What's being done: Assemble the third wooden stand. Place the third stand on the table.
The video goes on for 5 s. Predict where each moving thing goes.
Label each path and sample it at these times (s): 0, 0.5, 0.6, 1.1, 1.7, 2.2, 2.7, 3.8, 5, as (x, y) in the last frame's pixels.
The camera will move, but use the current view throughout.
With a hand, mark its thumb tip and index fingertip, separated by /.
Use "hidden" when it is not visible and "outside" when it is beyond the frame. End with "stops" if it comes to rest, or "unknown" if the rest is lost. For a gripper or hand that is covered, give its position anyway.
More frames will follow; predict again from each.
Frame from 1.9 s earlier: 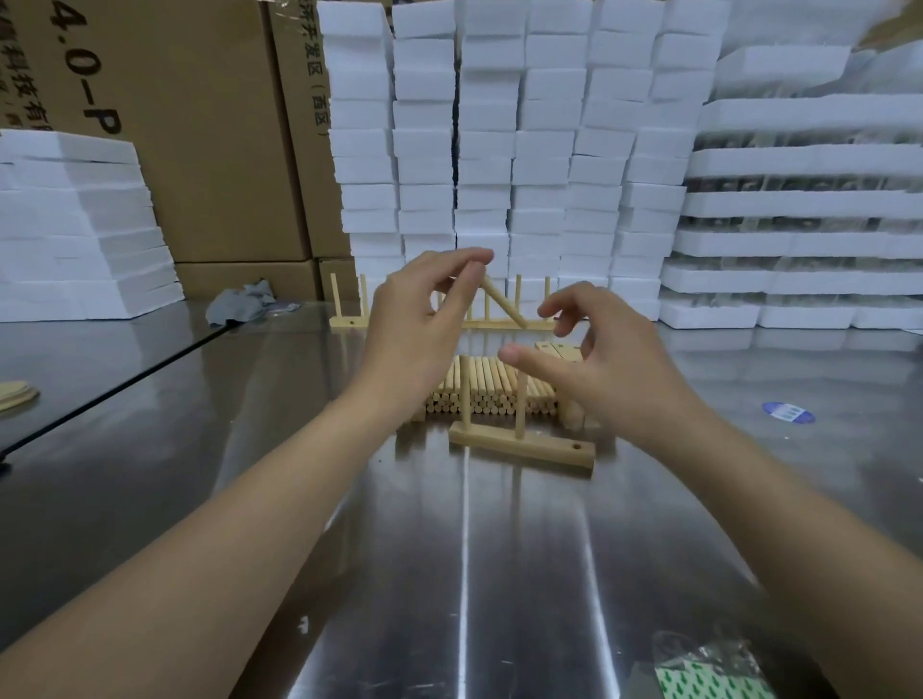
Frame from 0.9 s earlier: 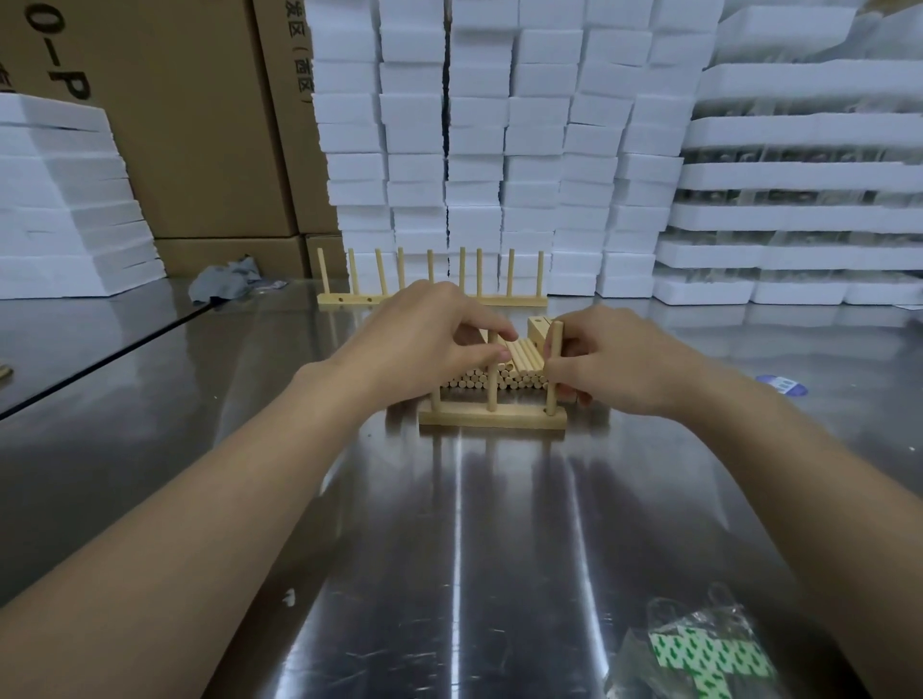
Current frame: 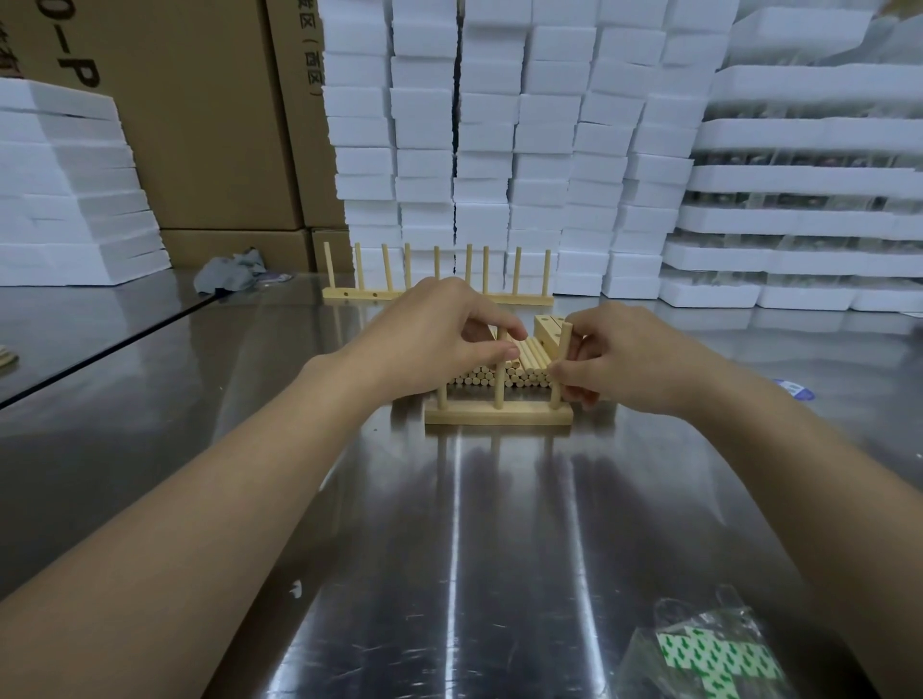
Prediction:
wooden base bar with three holes: (499, 414) (497, 414) (498, 414) (497, 412) (494, 412) (488, 408) (568, 223) (594, 303) (592, 302)
wooden dowel: (441, 392) (441, 393) (441, 392) (441, 390) (438, 390) (433, 358) (534, 176) (568, 277) (566, 275)
wooden dowel: (499, 372) (499, 371) (500, 371) (498, 371) (496, 369) (488, 362) (584, 171) (597, 274) (595, 272)
wooden dowel: (561, 365) (559, 366) (559, 365) (557, 368) (555, 366) (547, 366) (633, 176) (628, 272) (627, 271)
left hand: (515, 348)/(523, 334) (515, 349)/(523, 334) (515, 347)/(523, 335) (514, 347)/(523, 334) (513, 348)/(522, 331) (339, 253)/(367, 276) (342, 305)/(361, 327) (371, 328)/(374, 304) (372, 330)/(374, 308)
right hand: (550, 367)/(572, 370) (537, 344)/(544, 349) (538, 348)/(549, 351) (539, 357)/(544, 352) (536, 364)/(555, 353) (525, 367)/(550, 382) (624, 172)/(627, 199) (628, 277)/(631, 284) (624, 270)/(629, 283)

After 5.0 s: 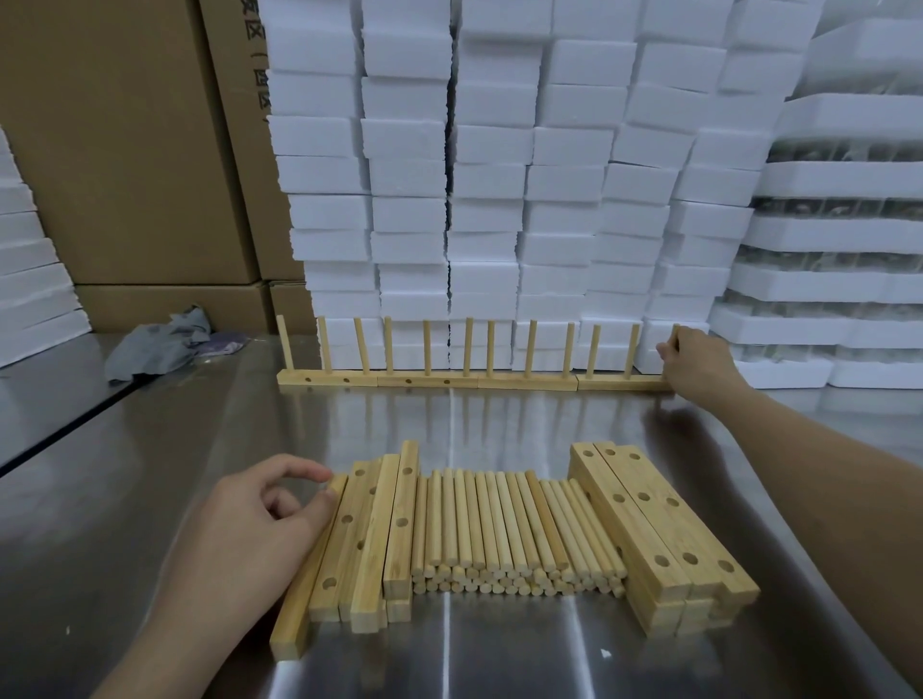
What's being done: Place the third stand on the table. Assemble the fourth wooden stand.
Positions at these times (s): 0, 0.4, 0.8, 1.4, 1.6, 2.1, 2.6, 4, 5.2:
wooden base bar with three holes: (310, 565) (310, 565) (310, 565) (310, 561) (306, 572) (271, 522) (477, 516) (517, 691) (517, 691)
left hand: (334, 482)/(337, 454) (336, 481)/(338, 455) (336, 483)/(340, 460) (330, 480)/(331, 466) (336, 491)/(337, 471) (281, 452)/(266, 439) (428, 430)/(407, 342) (491, 569)/(492, 497) (504, 562)/(533, 519)
right hand: (666, 343)/(672, 359) (667, 344)/(674, 360) (663, 348)/(676, 366) (687, 425)/(702, 429) (705, 475)/(710, 475) (743, 485)/(727, 511) (638, 562)/(592, 500) (591, 561)/(574, 519) (551, 573)/(533, 517)

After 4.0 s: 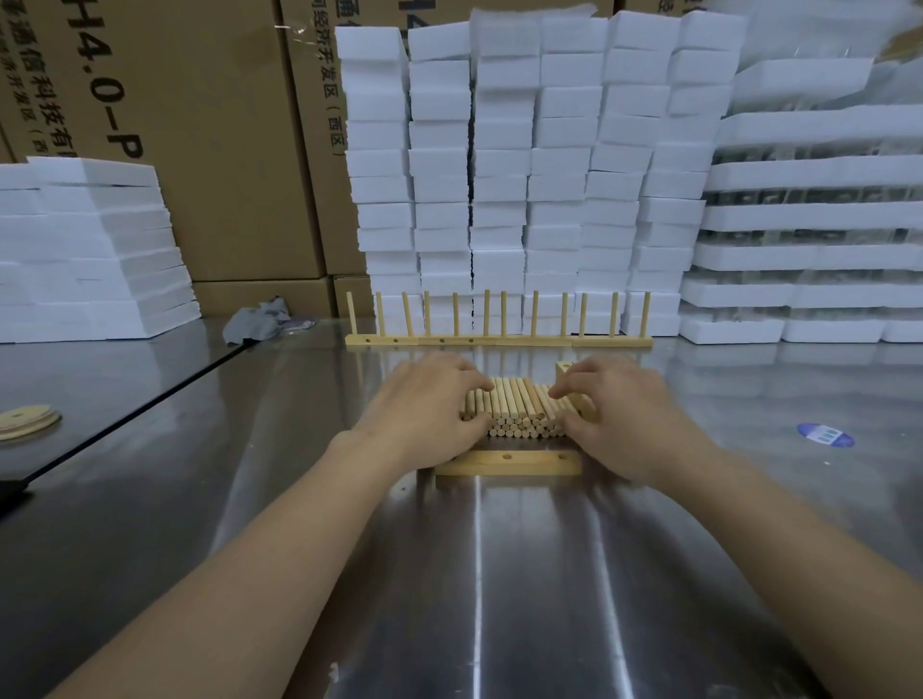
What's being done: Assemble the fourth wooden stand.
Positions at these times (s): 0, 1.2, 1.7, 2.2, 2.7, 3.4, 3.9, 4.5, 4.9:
left hand: (494, 407)/(496, 375) (500, 397)/(519, 379) (492, 392)/(507, 381) (486, 389)/(501, 376) (479, 385)/(494, 374) (514, 371)/(518, 367) (491, 382)/(499, 363) (506, 369)/(505, 361) (499, 367)/(498, 358)
right hand: (554, 403)/(548, 388) (532, 415)/(521, 385) (520, 420)/(515, 394) (518, 426)/(512, 389) (533, 422)/(516, 388) (576, 344)/(580, 325) (583, 352)/(586, 325) (575, 352)/(588, 318) (561, 356)/(573, 328)

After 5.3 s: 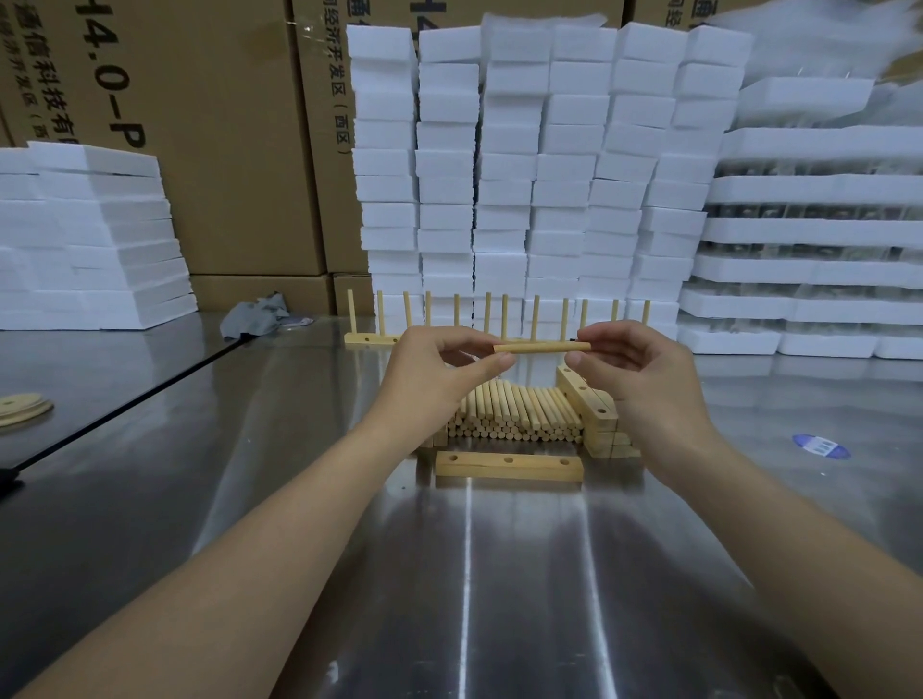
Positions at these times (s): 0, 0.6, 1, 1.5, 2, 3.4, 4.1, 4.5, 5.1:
wooden base bar with three holes: (509, 466) (509, 466) (509, 466) (509, 466) (535, 472) (524, 479) (542, 498) stops
wooden dowel: (542, 347) (531, 339) (531, 337) (531, 363) (510, 405) (486, 429) (505, 440) stops
left hand: (508, 357)/(507, 344) (494, 329)/(491, 315) (484, 326)/(490, 317) (510, 411)/(505, 400) (489, 474)/(486, 461) (482, 486)/(461, 471) (496, 502)/(498, 483) (526, 430)/(515, 437) (519, 441)/(518, 441)
right hand: (568, 356)/(581, 334) (552, 370)/(569, 356) (556, 365)/(573, 351) (535, 355)/(525, 349) (502, 390)/(509, 399) (481, 420)/(486, 435) (511, 372)/(467, 385) (509, 374)/(471, 370) (512, 386)/(456, 422)

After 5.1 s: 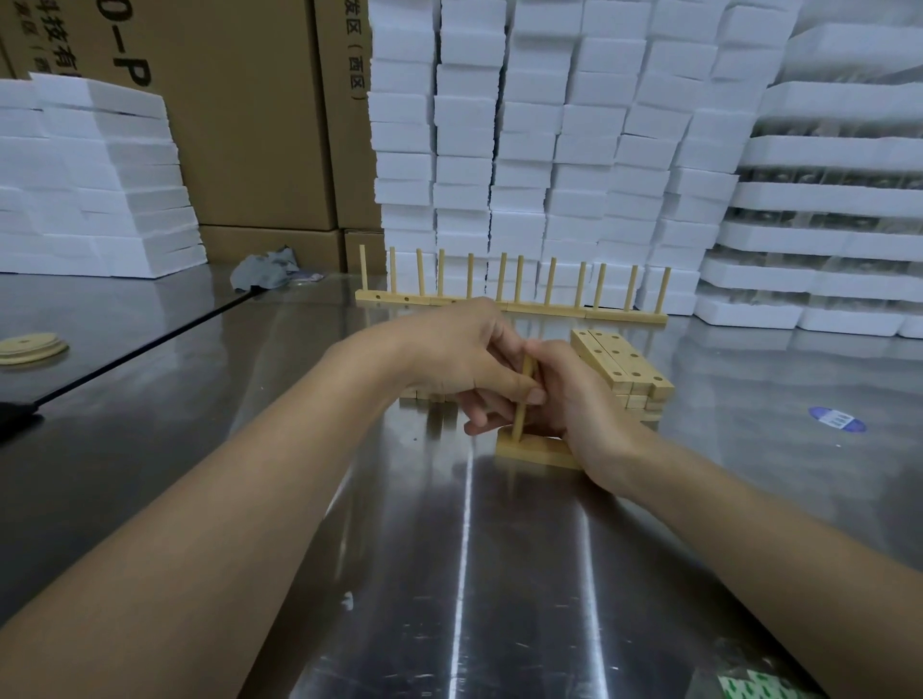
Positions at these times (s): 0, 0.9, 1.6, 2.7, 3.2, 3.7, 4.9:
wooden base bar with three holes: (555, 453) (553, 444) (545, 430) (546, 431) (546, 431) (567, 446) (558, 449)
wooden dowel: (522, 399) (523, 399) (495, 368) (495, 382) (495, 382) (516, 397) (521, 390)
wooden dowel: hidden hidden hidden (517, 298) (547, 303) (580, 383) (573, 399)
left hand: (534, 397)/(532, 397) (531, 404)/(536, 414) (511, 373)/(499, 399) (459, 292)/(467, 284) (508, 332)/(505, 316) (525, 369)/(534, 349) (524, 353)/(518, 390)
right hand: (530, 341)/(471, 376) (533, 342)/(480, 379) (539, 383)/(545, 362) (559, 315)/(561, 300) (597, 278)/(575, 280) (592, 332)/(600, 353) (569, 356)/(591, 384)

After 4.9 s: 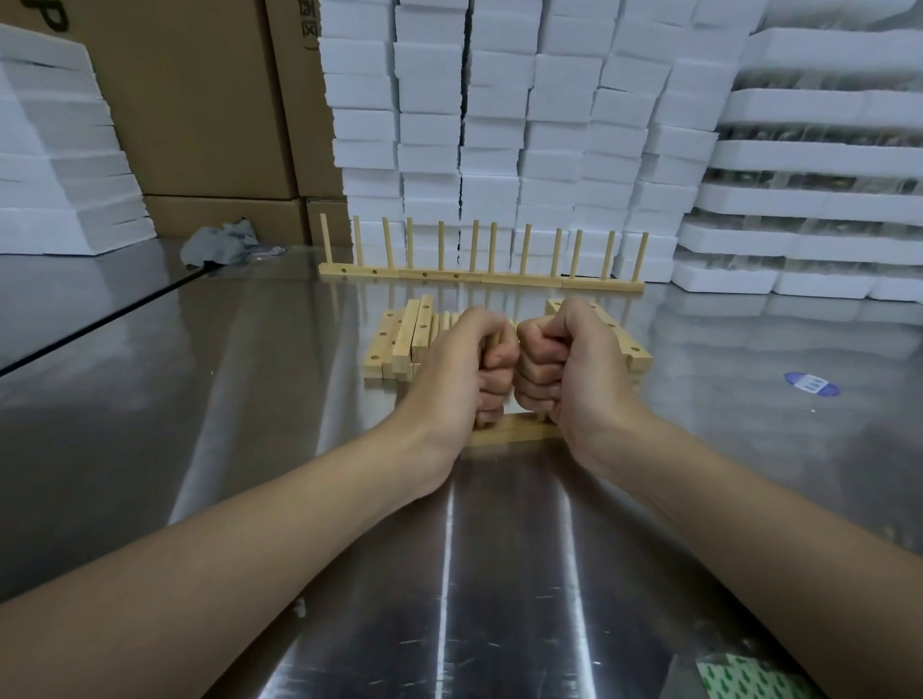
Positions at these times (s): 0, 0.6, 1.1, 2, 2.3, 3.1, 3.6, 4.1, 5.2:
wooden base bar with three holes: (531, 428) (539, 429) (480, 426) (486, 424) (487, 424) (487, 424) (487, 424) (460, 415) (473, 411)
wooden dowel: (490, 368) (455, 366) (427, 364) (424, 365) (426, 371) (426, 371) (426, 371) (399, 356) (414, 363)
wooden dowel: (547, 375) (511, 376) (481, 377) (487, 376) (490, 376) (490, 376) (490, 376) (465, 370) (477, 362)
wooden dowel: hidden hidden hidden hidden (506, 261) (488, 260) (534, 269) (572, 352) (537, 356)
left hand: (493, 326)/(487, 367) (492, 334)/(490, 368) (427, 326)/(411, 359) (437, 323)/(441, 368) (436, 274)/(457, 292) (443, 284)/(442, 266) (451, 299)/(474, 324) (408, 310)/(418, 349) (432, 316)/(428, 354)
right hand: (542, 329)/(565, 359) (543, 330)/(563, 359) (542, 259)/(518, 279) (505, 339)/(512, 336) (557, 259)/(558, 252) (542, 252)/(528, 240) (583, 240)/(566, 245) (570, 288)/(567, 309) (535, 303)/(541, 339)

